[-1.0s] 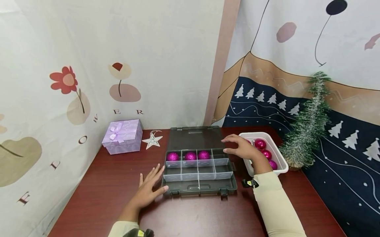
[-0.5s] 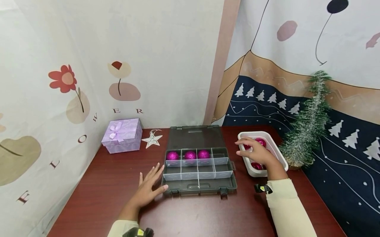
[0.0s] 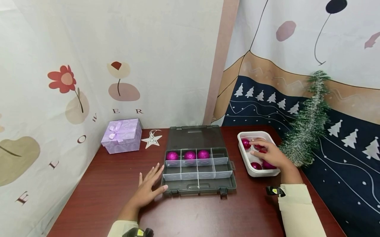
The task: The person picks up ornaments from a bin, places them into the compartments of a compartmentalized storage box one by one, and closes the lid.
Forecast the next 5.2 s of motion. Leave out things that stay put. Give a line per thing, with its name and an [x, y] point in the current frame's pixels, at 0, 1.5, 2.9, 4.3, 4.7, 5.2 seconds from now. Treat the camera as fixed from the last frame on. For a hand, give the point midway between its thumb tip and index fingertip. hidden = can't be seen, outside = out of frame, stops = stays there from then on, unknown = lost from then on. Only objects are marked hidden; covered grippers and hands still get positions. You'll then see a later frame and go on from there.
glittery purple ball ornament: [268, 165] [268, 165] [261, 156] [241, 144] [232, 144] [225, 145]
right hand: [246, 148] [257, 161] [257, 153] [238, 144] [229, 143] [222, 144]

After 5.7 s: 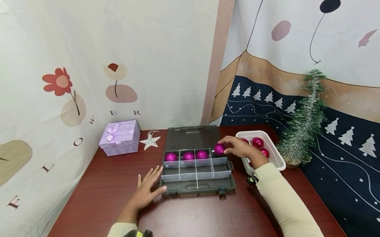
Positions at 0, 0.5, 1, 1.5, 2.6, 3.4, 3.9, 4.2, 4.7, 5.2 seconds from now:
right hand: [216, 148] [216, 150] [214, 152] [214, 152] [226, 144] [241, 141] stops

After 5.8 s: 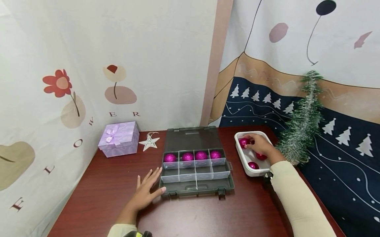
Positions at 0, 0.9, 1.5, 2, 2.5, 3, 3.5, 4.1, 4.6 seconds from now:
shiny magenta ball ornament: [244, 143] [252, 137] [253, 135] [251, 135] [245, 134] [233, 136] [217, 141] [199, 149] [186, 154]
right hand: [240, 142] [248, 136] [248, 134] [246, 135] [241, 133] [229, 135] [213, 141] [194, 150] [180, 155]

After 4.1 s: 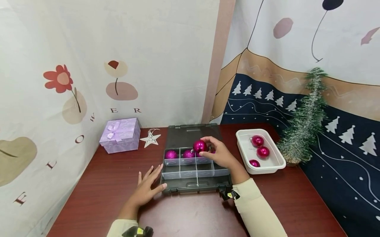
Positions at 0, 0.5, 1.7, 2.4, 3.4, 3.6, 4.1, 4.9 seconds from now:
shiny magenta ball ornament: [200, 146] [187, 151] [171, 163] [170, 167] stops
right hand: [195, 147] [181, 152] [165, 164] [170, 162] [207, 145] [216, 142] [231, 139] [251, 136]

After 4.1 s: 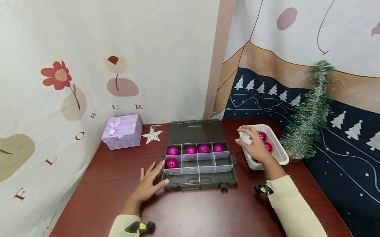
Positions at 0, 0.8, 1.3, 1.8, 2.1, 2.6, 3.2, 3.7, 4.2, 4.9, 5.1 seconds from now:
shiny magenta ball ornament: [261, 136] [261, 136] [260, 137] [259, 136] [259, 136] [256, 137] [254, 137] [257, 135] [252, 134] [229, 139] [221, 141]
right hand: [232, 135] [253, 132] [253, 135] [250, 136] [250, 136] [249, 137] [249, 136] [253, 134] [249, 133] [225, 138] [217, 140]

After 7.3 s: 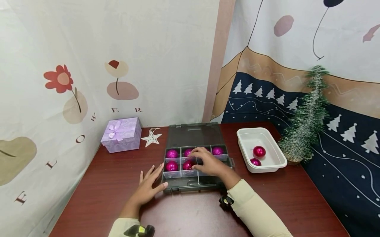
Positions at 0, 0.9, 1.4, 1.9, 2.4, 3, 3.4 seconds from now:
right hand: [185, 163] [211, 150] [232, 145] [249, 143] [253, 145] [252, 148] [253, 150]

